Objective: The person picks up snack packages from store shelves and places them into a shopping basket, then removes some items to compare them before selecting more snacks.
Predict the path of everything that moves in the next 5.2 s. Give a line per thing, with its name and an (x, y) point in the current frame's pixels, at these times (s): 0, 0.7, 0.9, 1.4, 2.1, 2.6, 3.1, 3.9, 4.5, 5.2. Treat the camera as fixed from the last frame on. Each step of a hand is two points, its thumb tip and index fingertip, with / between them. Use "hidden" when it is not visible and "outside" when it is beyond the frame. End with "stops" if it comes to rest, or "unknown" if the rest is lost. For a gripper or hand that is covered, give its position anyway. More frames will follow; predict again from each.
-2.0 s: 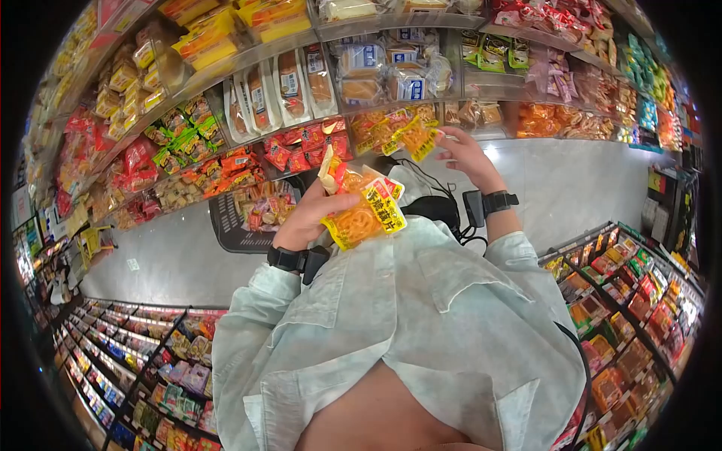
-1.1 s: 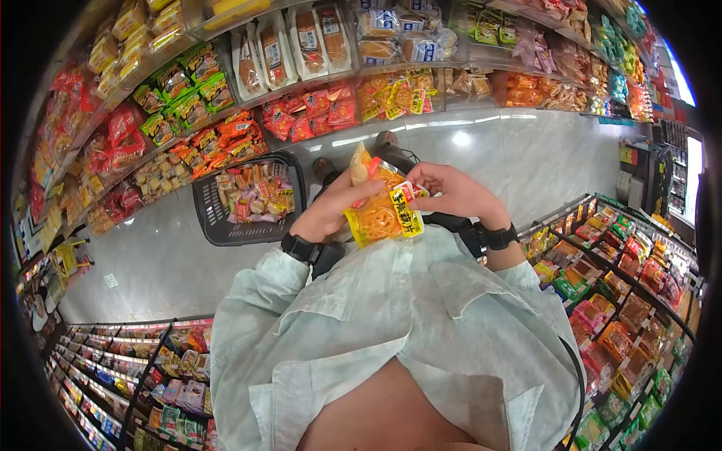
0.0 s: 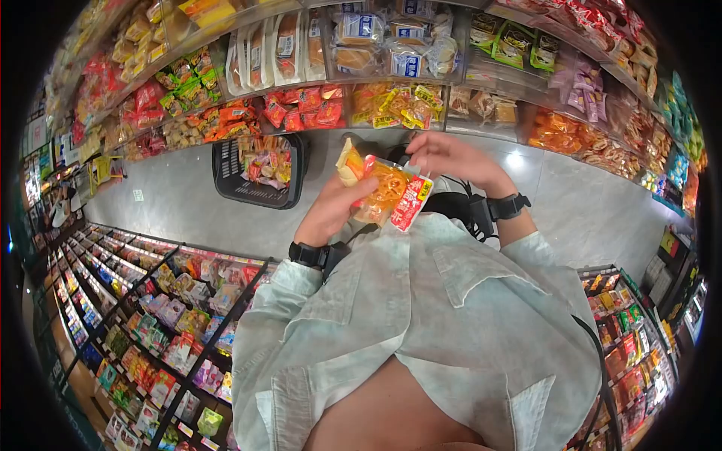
red-labeled lotus root snack packet: (394, 195) (391, 115) (344, 114) hidden hidden hidden hidden hidden hidden hidden
beige and orange cake packet: (350, 163) (317, 155) (273, 169) (298, 189) (394, 245) (460, 278) (523, 267) (647, 100) (643, 75) (643, 75)
beige and orange cake packet: hidden (338, 183) (295, 194) (307, 214) (409, 266) (458, 296) (514, 284) (586, 210) (627, 184) (636, 52)
left hand: (373, 181)/(373, 162) (329, 184)/(333, 159) (280, 196)/(285, 172) (290, 218)/(301, 190) (405, 270)/(409, 261) (466, 302)/(465, 293) (525, 294)/(526, 270) (660, 114)/(650, 93) (652, 126)/(650, 106) (659, 76)/(646, 60)
right hand: (420, 164)/(411, 152) (424, 130)/(422, 121) (367, 137)/(368, 126) (305, 234)/(314, 207) (415, 283)/(424, 267) (468, 312)/(476, 303) (513, 292)/(525, 285) (593, 214)/(599, 201) (638, 193)/(637, 177) (640, 194)/(639, 180)

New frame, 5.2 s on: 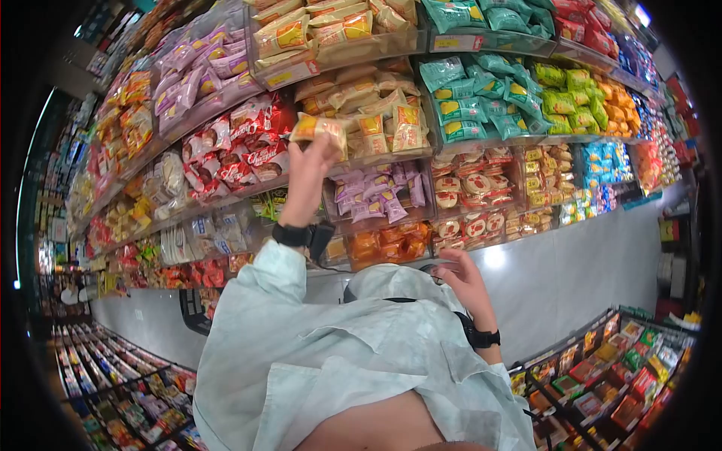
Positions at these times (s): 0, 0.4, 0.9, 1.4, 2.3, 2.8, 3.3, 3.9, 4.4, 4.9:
beige and orange cake packet: (319, 133) (329, 138) (334, 156) hidden hidden hidden hidden hidden hidden hidden
left hand: (324, 136)/(317, 134) (336, 150)/(332, 137) (406, 286)/(405, 280) (469, 369)/(471, 361) (303, 422)/(300, 418) (256, 415)/(254, 410) (207, 386)/(208, 383) (200, 357)/(206, 358) (215, 353)/(213, 356) (215, 354)/(212, 356)
right hand: (439, 273)/(443, 255) (437, 312)/(436, 302) (471, 313)/(460, 314) (485, 332)/(478, 342) (325, 404)/(327, 409) (245, 367)/(249, 372) (186, 354)/(187, 354) (173, 328)/(175, 326) (218, 317)/(218, 311) (225, 312)/(220, 310)

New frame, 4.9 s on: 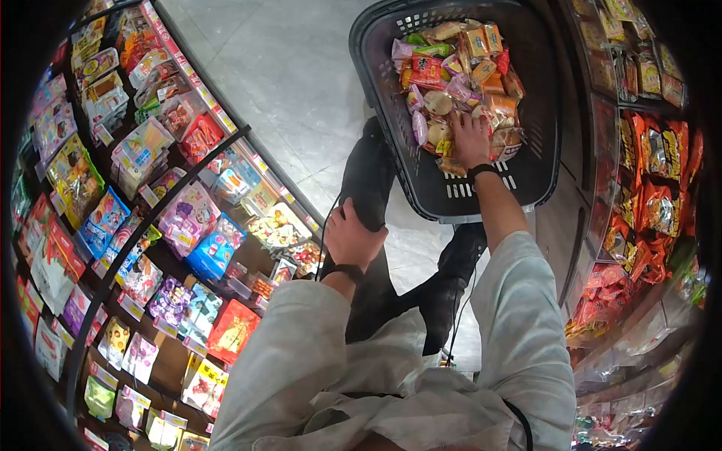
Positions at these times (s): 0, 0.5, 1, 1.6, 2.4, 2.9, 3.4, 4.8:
red-labeled lotus root snack packet: hidden hidden hidden hidden hidden hidden (448, 226) (444, 208)
yellow lotus root snack packet: (451, 161) (451, 161) (451, 161) (471, 216) (473, 225) (453, 220) (458, 225) (456, 204)
left hand: (378, 228)/(347, 199) (393, 233)/(362, 205) (399, 239)/(370, 213) (400, 236)/(373, 210) stops
right hand: (460, 139)/(453, 112) (456, 179)/(458, 143) (457, 204)/(464, 174) (459, 215)/(468, 195) (457, 221)/(460, 205) (438, 216)/(443, 186) (438, 222)/(441, 197) (441, 207)/(436, 168)

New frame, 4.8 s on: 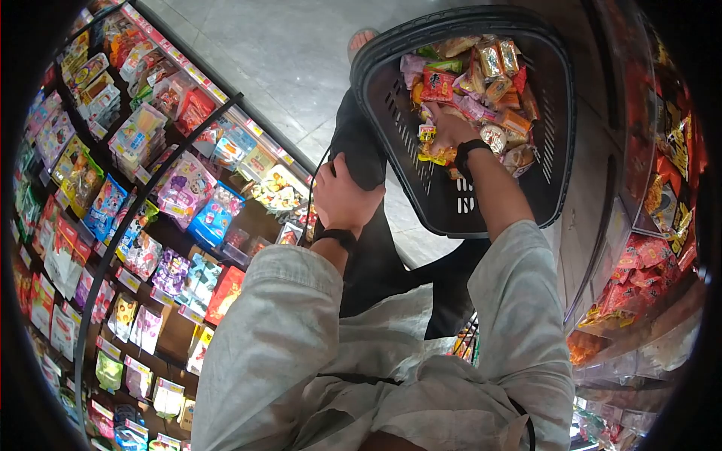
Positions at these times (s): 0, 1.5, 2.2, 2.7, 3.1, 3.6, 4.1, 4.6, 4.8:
red-labeled lotus root snack packet: (440, 156) hidden hidden (431, 111) (427, 95) (433, 110) (406, 418) outside outside
yellow lotus root snack packet: (432, 142) (418, 95) (416, 94) (411, 82) (414, 69) (440, 82) (472, 439) outside outside
lilac cake packet: hidden hidden hidden hidden hidden (430, 55) (542, 413) outside outside
lilac cake packet: hidden hidden hidden hidden hidden hidden (469, 409) outside outside
small red snack packet: (438, 87) hidden hidden hidden hidden hidden (536, 365) outside outside
left hand: (377, 186)/(341, 155) (365, 188)/(329, 158) (367, 190)/(330, 160) (363, 190)/(328, 161) (361, 188)/(324, 160) (363, 187)/(325, 159) (315, 125)/(295, 121) outside outside
right hand: (436, 154)/(428, 110) (428, 103)/(421, 50) (420, 98)/(430, 65) (410, 87)/(413, 45) (409, 69)/(422, 44) (434, 83)/(437, 60) outside/(576, 367) outside outside

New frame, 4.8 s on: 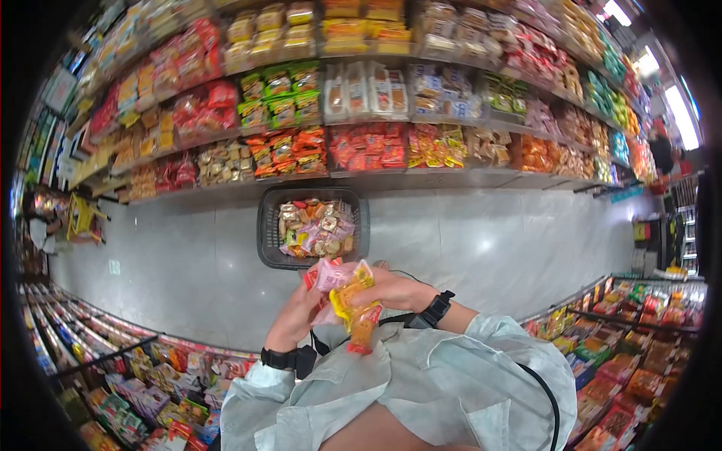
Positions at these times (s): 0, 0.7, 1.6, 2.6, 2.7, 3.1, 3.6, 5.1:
red-labeled lotus root snack packet: (362, 328) (394, 326) (475, 284) (517, 190) (509, 184) (497, 156) (487, 151) (464, 118)
yellow lotus root snack packet: (353, 293) (392, 295) (467, 256) (468, 183) (457, 175) (438, 159) (447, 151) (460, 198)
lilac cake packet: (335, 274) (390, 269) (482, 220) (469, 141) (458, 132) (438, 119) (441, 112) (453, 172)
small red snack packet: (312, 276) hidden (467, 229) (489, 155) (481, 147) (459, 131) (463, 125) hidden
left hand: (320, 280)/(332, 262) (384, 276)/(393, 273) (476, 252)/(475, 236) (475, 175)/(471, 156) (466, 165)/(461, 148) (442, 147)/(443, 137) (461, 135)/(451, 129) (442, 172)/(454, 181)
right hand: (352, 302)/(334, 272) (391, 300)/(397, 270) (481, 284)/(486, 240) (515, 200)/(507, 169) (509, 194)/(499, 166) (500, 165)/(494, 147) (487, 152)/(485, 153) (477, 171)/(464, 159)

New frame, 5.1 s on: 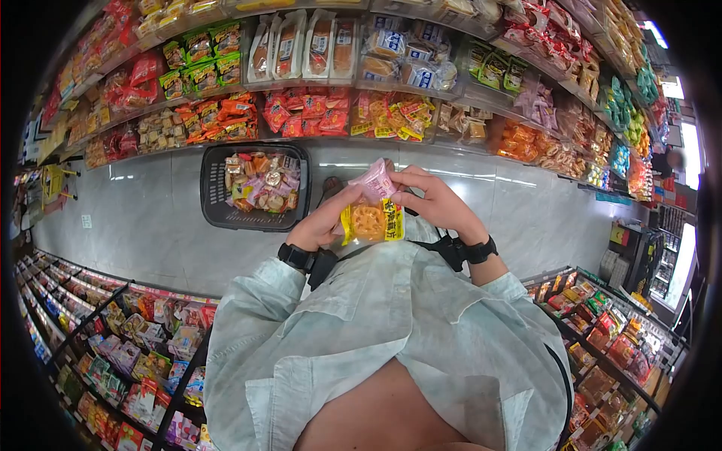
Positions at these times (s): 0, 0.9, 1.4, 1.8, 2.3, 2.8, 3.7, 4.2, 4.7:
yellow lotus root snack packet: (372, 221) (433, 130) (408, 111) (408, 111) hidden hidden hidden hidden hidden
lilac cake packet: (375, 182) (396, 180) (393, 223) (394, 194) (391, 169) (369, 204) (505, 225) (549, 211) (574, 156)
lilac cake packet: hidden (392, 209) (398, 249) (399, 225) (377, 203) (355, 234) (475, 249) (539, 230) (561, 162)
small red snack packet: hidden (400, 165) (386, 206) (392, 179) (363, 165) (348, 196) (476, 220) (542, 213) (559, 143)
left hand: (356, 185)/(377, 189) (372, 171)/(390, 167) (367, 226)/(378, 215) (367, 191)/(387, 184) (372, 165)/(379, 159) (362, 219)/(369, 195) (488, 235)/(482, 221) (546, 228)/(542, 219) (567, 156)/(559, 147)
right hand: (395, 199)/(384, 176) (462, 128)/(456, 124) (420, 125)/(415, 120) (425, 141)/(409, 136) (403, 187)/(389, 161) (371, 224)/(376, 200) (500, 239)/(497, 227) (542, 220)/(540, 217) (571, 163)/(565, 163)

